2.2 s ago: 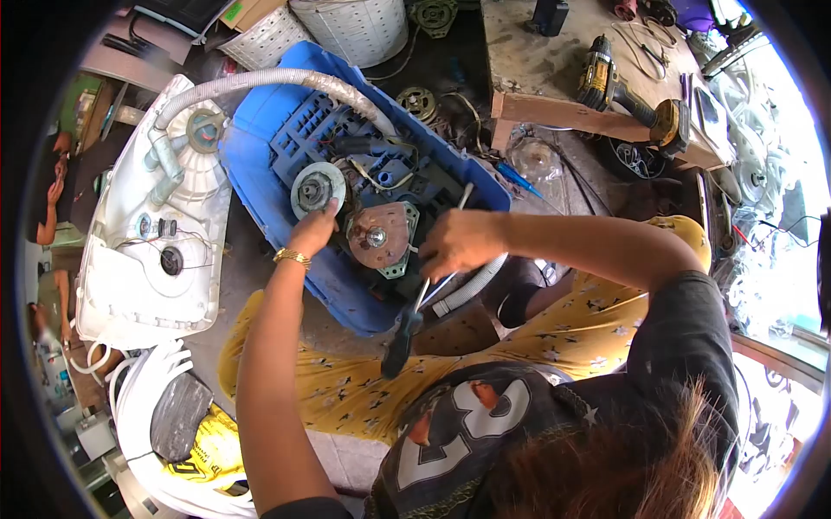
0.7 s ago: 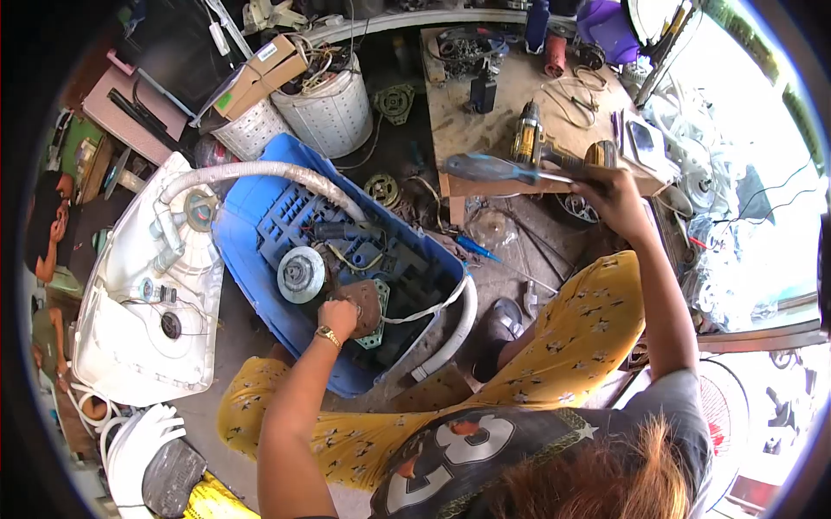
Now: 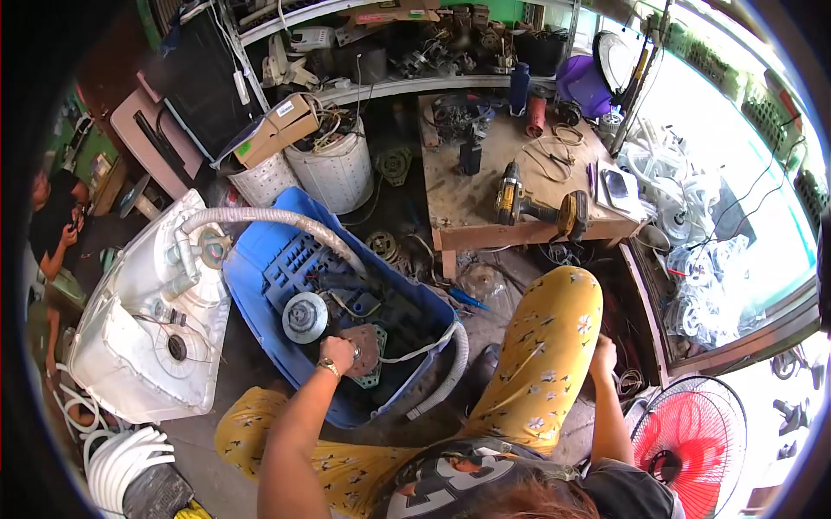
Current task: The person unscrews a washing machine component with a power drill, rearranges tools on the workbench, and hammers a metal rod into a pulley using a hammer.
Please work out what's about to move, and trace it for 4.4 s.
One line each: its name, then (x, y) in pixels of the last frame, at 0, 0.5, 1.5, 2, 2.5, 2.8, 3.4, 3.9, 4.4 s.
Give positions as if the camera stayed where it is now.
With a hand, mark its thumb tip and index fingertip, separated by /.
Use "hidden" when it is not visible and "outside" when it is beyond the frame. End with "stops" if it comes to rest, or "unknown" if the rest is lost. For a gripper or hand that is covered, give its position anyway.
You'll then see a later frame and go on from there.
blue washing machine base with motor: (335, 305) (335, 305) (335, 305) (335, 302) (336, 280) (333, 287) (334, 289) (336, 251) (342, 285)
left hand: (350, 347)/(344, 353) (345, 328)/(347, 319) (397, 411)/(395, 394) (309, 226)/(310, 201) (348, 230)/(336, 214) (348, 275)/(339, 251) (360, 300)/(344, 266) unknown
right hand: (589, 338)/(590, 338) (560, 345)/(567, 335) (450, 245)/(432, 214) (410, 330)/(395, 311) (416, 269)/(398, 250) (412, 269)/(396, 255) (394, 271)/(377, 256) (389, 275)/(371, 266) (417, 249)/(394, 238)

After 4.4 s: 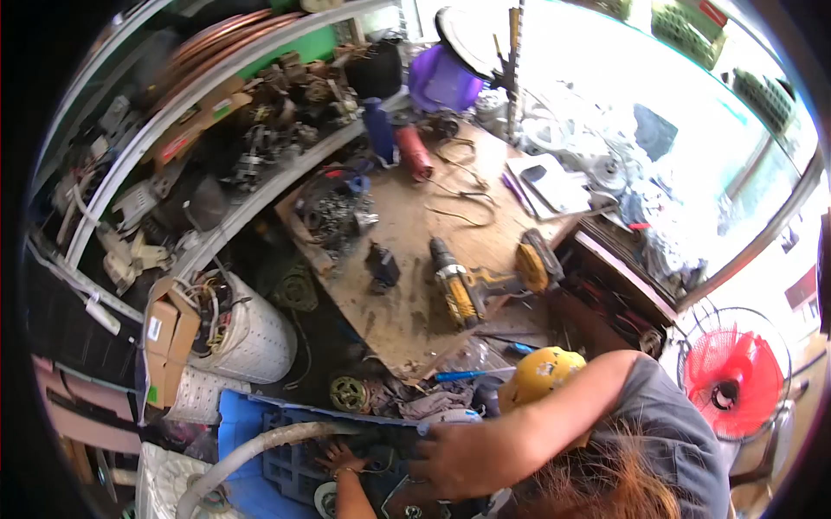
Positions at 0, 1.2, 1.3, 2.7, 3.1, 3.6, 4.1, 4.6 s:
left hand: (378, 459)/(336, 438) (378, 408)/(358, 397) (381, 389)/(361, 375) (401, 333)/(372, 317) (337, 300)/(312, 288) (312, 280)/(320, 285) (319, 274)/(328, 295) (322, 276)/(324, 298)
right hand: (450, 491)/(414, 490) (570, 280)/(572, 274) (567, 271)/(571, 255) (395, 264)/(401, 238) (419, 317)/(409, 296) (414, 317)/(407, 296) (414, 317)/(407, 301) (415, 321)/(403, 309)

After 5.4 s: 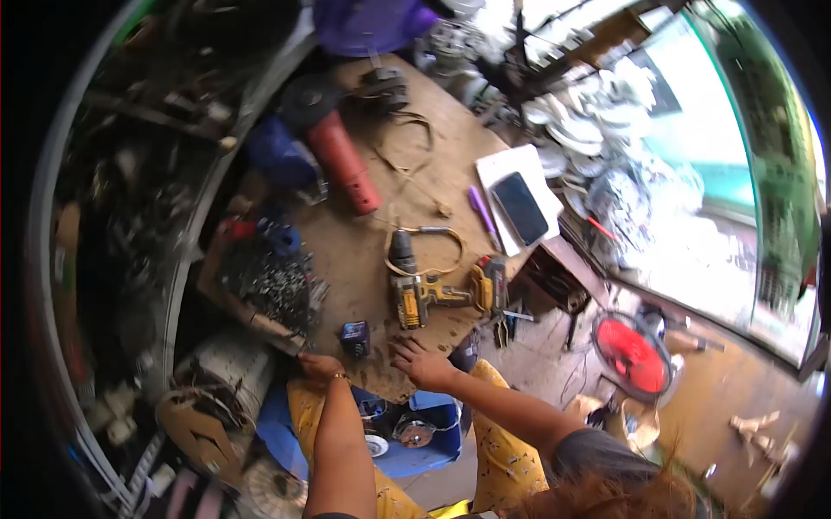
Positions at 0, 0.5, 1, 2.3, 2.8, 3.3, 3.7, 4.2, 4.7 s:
left hand: (299, 353)/(305, 355) (299, 351)/(301, 353) (294, 351)/(303, 350) (311, 365)/(330, 359) (222, 296)/(218, 289) (229, 196)/(214, 191) (224, 187)/(203, 179) (205, 196)/(194, 194) (195, 207)/(187, 207)
right hand: (412, 373)/(392, 360) (524, 270)/(506, 269) (503, 260)/(489, 255) (334, 190)/(353, 144) (360, 189)/(379, 149) (360, 193)/(384, 154) (360, 192)/(385, 152) (361, 190)/(384, 153) (362, 193)/(384, 161)

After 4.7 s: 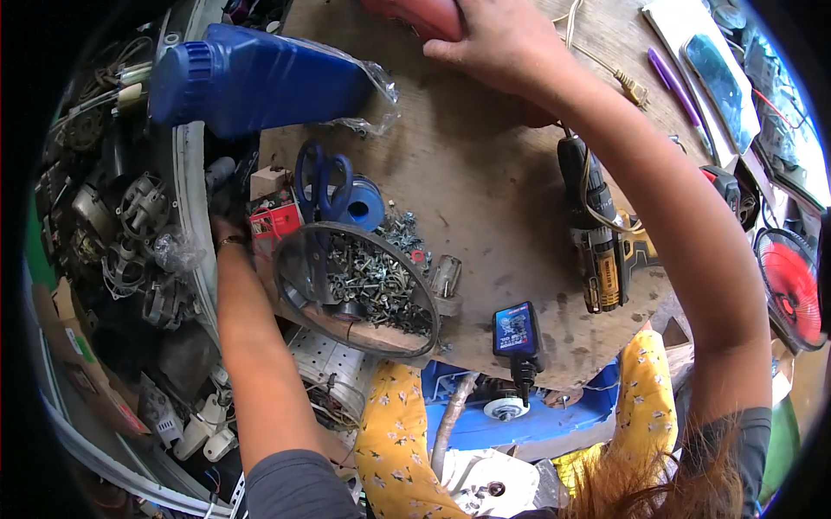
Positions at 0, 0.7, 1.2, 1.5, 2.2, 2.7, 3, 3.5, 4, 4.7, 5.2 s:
left hand: (222, 191)/(218, 194) (202, 170)/(204, 170) (207, 194)/(208, 195) (209, 192)/(209, 194) (221, 182)/(217, 184) (245, 93)/(230, 95) (254, 26)/(222, 30) (240, 111)/(212, 103) (252, 91)/(225, 82) (260, 59)/(236, 56) (254, 117)/(249, 112)

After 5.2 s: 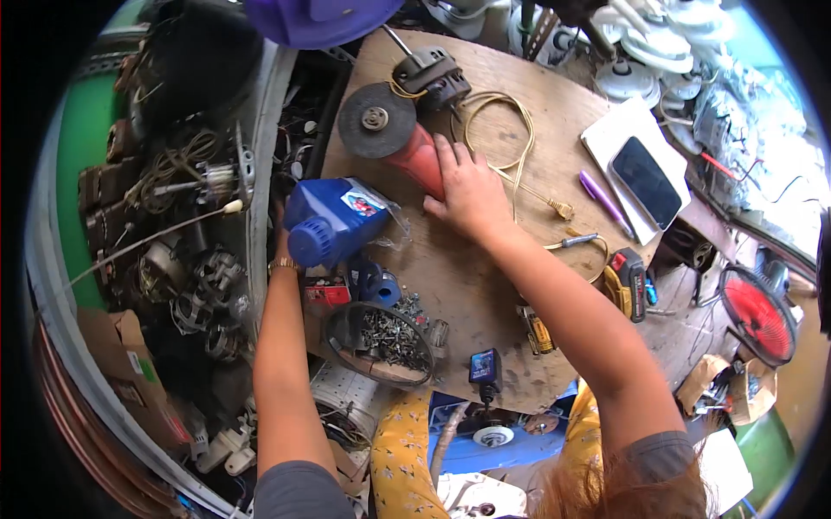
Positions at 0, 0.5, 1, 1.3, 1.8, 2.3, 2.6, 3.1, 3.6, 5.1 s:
left hand: (298, 205)/(291, 196) (323, 349)/(298, 327) (469, 436)/(457, 408) (441, 454)/(434, 431) (382, 449)/(375, 427) (380, 448)/(372, 429) (403, 467)/(403, 459) (391, 475)/(391, 461) (452, 470)/(450, 455) outside
right hand: (433, 200)/(445, 136) (435, 217)/(436, 146) (658, 414)/(677, 383) (647, 461)/(663, 437) (642, 463)/(649, 443) (647, 459)/(652, 443) (640, 467)/(645, 452) (673, 485)/(681, 471) unknown

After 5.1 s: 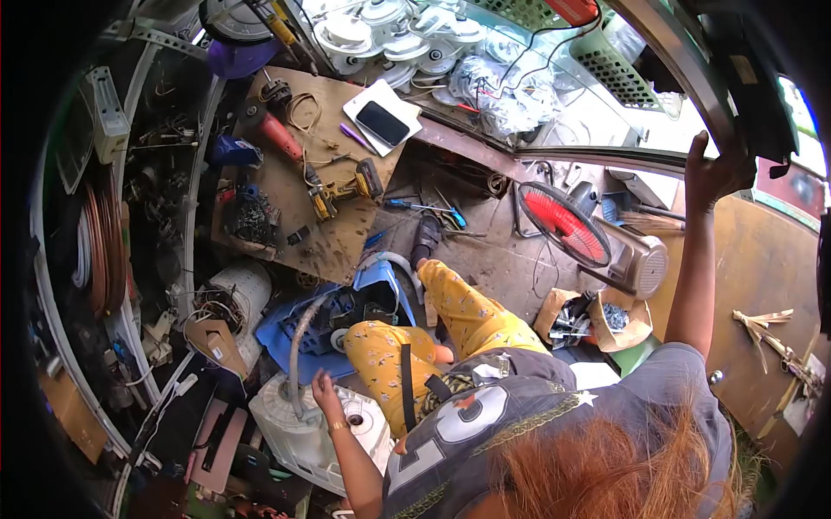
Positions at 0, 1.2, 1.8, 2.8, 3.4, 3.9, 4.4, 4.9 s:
left hand: (326, 377)/(322, 371) (330, 355)/(329, 346) (328, 354)/(329, 348) (403, 236)/(403, 229) (384, 285)/(377, 272) (394, 287)/(387, 274) (397, 284)/(388, 273) (401, 289)/(393, 277)
right hand: (706, 129)/(735, 120) (705, 141)/(737, 134) (708, 146)/(739, 134) (446, 198)/(440, 183) (432, 181)/(442, 165) (415, 196)/(411, 186) (385, 167)/(384, 162) (404, 176)/(408, 171)

